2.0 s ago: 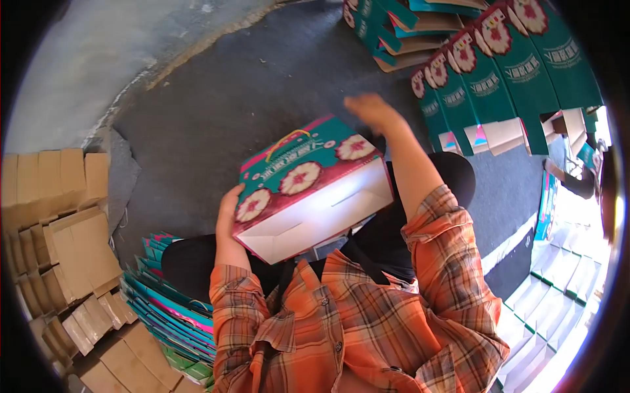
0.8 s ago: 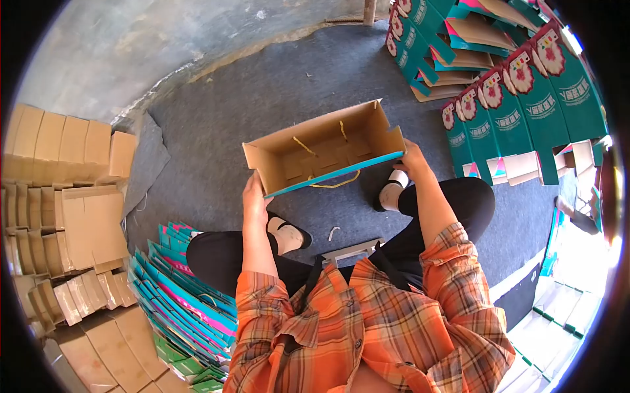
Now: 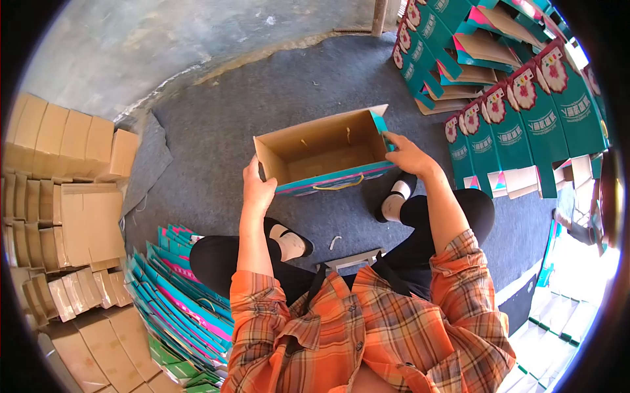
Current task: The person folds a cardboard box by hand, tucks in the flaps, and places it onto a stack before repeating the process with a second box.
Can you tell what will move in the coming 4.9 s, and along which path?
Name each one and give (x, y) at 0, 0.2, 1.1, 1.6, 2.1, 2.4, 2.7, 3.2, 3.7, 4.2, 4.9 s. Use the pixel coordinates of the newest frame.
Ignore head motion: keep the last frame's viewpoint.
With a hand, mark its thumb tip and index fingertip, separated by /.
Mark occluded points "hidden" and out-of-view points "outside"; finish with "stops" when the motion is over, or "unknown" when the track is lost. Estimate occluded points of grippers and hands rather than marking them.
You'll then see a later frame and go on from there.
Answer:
teal printed cardboard gift box: (323, 152) (321, 154) (333, 155) (331, 153) (332, 152) (332, 152) (332, 152) (336, 150) (409, 101) hidden hidden
left hand: (270, 176)/(257, 150) (271, 165)/(256, 139) (305, 180)/(293, 153) (304, 165)/(291, 143) (316, 185)/(314, 151) (317, 185)/(314, 149) (321, 185)/(319, 146) (325, 187)/(318, 146) (279, 203)/(262, 183) (309, 204)/(306, 185) (309, 208)/(307, 196)
right hand: (388, 148)/(386, 126) (380, 149)/(378, 124) (371, 146)/(379, 119) (354, 177)/(351, 146) (361, 174)/(350, 144) (359, 178)/(350, 143) (357, 181)/(349, 139) (368, 174)/(363, 151) (457, 145)/(459, 114) unknown

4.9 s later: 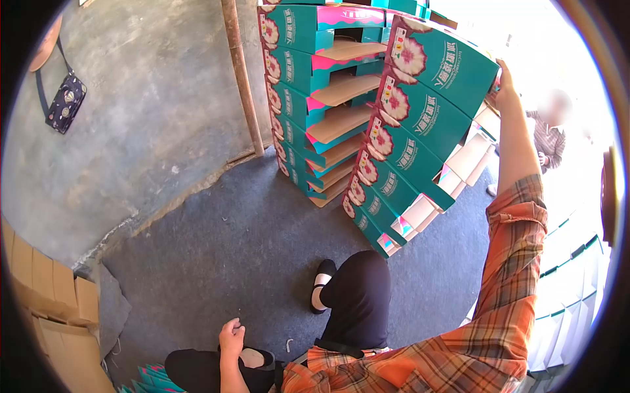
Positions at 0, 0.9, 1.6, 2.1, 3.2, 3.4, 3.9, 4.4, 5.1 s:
teal printed cardboard gift box: (443, 61) (440, 65) hidden hidden hidden hidden hidden (430, 85) (430, 85)
teal printed cardboard gift box: hidden hidden hidden hidden outside outside hidden (65, 262) (217, 270)
left hand: (242, 325)/(237, 317) (231, 322)/(228, 311) (170, 385)/(162, 382) outside outside unknown
right hand: (496, 53)/(489, 67) (472, 89)/(478, 65) (383, 224)/(378, 219) unknown

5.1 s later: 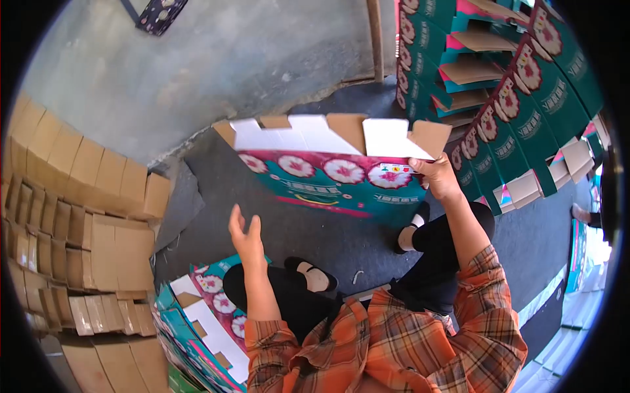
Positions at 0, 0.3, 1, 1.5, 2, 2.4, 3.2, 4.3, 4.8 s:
teal printed cardboard gift box: (335, 172) (327, 208) (352, 203) (352, 209) (343, 210) (347, 211) (351, 212) (341, 219) (335, 219)
left hand: (256, 215)/(236, 204) (253, 210)/(245, 190) (317, 205)/(307, 208) (310, 200)/(306, 196) (279, 206)/(281, 205) (294, 224)/(282, 193) (312, 246)/(314, 217) (307, 250)/(305, 228) (308, 249)/(305, 234)
right hand: (408, 163)/(408, 151) (387, 189)/(380, 173) (404, 174)/(414, 149) (382, 216)/(382, 213) (391, 209)/(393, 205) (394, 212)/(395, 209) (419, 191)/(426, 168) (394, 181)/(398, 173) (384, 215)/(384, 183)

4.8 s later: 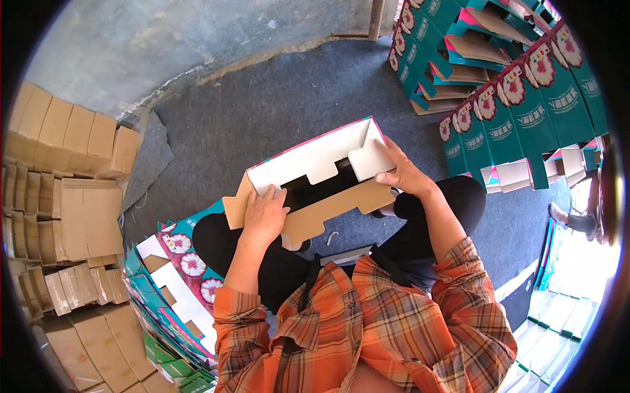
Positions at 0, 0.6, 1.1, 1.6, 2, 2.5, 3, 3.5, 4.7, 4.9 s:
teal printed cardboard gift box: (317, 175) (319, 170) (316, 168) (319, 172) (320, 174) (325, 123) (330, 156) (325, 167) stops
left hand: (285, 206)/(281, 190) (290, 220)/(264, 192) (300, 202)/(288, 184) (312, 211)/(292, 192) (244, 177)/(261, 178) (219, 178)/(236, 161) (266, 185)/(271, 179) (283, 177)/(278, 169) (296, 175)/(291, 163) (315, 192)/(302, 165)
right hand: (374, 175)/(375, 140) (383, 147)/(372, 146) (362, 170)/(357, 147) (360, 173)/(361, 159) (390, 133)/(387, 140) (419, 121)/(404, 121) (393, 152)/(389, 149) (382, 152)/(378, 142) (370, 169)/(372, 149) (367, 177)/(369, 147)

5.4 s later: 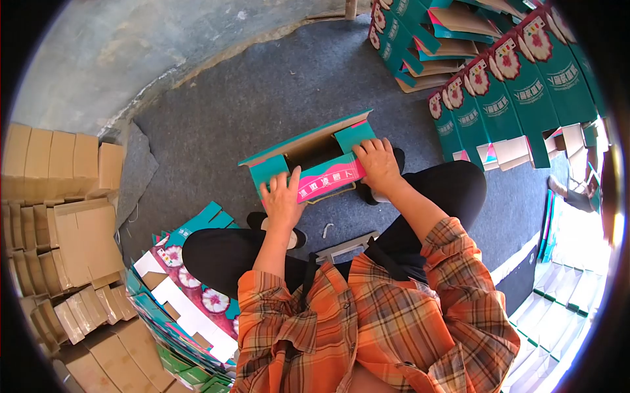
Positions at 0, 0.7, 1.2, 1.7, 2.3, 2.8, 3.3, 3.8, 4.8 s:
teal printed cardboard gift box: (313, 159) (313, 162) (312, 163) (309, 160) (307, 159) (313, 161) (337, 142) outside hidden
left hand: (304, 200)/(297, 164) (304, 199)/(297, 163) (305, 199)/(296, 163) (304, 197)/(293, 162) (304, 198)/(292, 160) (308, 200)/(293, 159) (254, 189)/(238, 175) (252, 182)/(246, 174) (278, 186)/(273, 180)
right hand: (364, 173)/(355, 143) (364, 181)/(356, 148) (363, 178)/(354, 146) (368, 171)/(366, 133) (364, 174)/(362, 132) (359, 162)/(348, 144) (355, 163)/(365, 134) (525, 76)/(492, 53) unknown

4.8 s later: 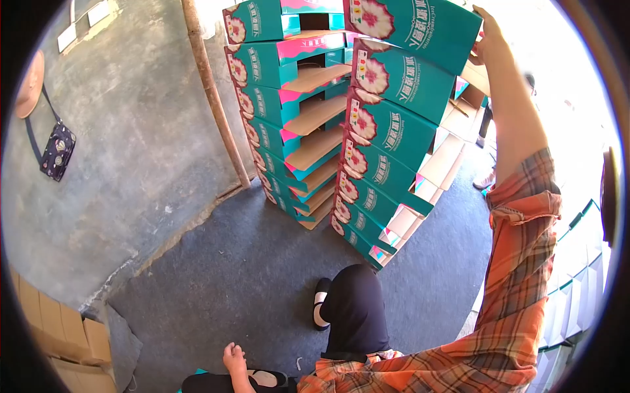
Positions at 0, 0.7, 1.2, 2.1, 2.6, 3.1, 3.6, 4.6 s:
teal printed cardboard gift box: (415, 25) (403, 29) (411, 30) hidden hidden hidden hidden hidden
teal printed cardboard gift box: (197, 374) (197, 374) (197, 374) (197, 374) outside outside (165, 346) (258, 305)
left hand: (236, 345)/(232, 341) (249, 345)/(243, 341) (254, 347)/(248, 343) (190, 366)/(181, 360) outside outside (144, 371)/(139, 365) (235, 346)/(231, 339)
right hand: (478, 7)/(472, 22) (428, 35)/outside (389, 62)/(386, 39) (298, 272)/(289, 261) (291, 285)/(283, 274) (286, 298)/(279, 286) (289, 301)/(281, 289) (256, 319)/(253, 297)

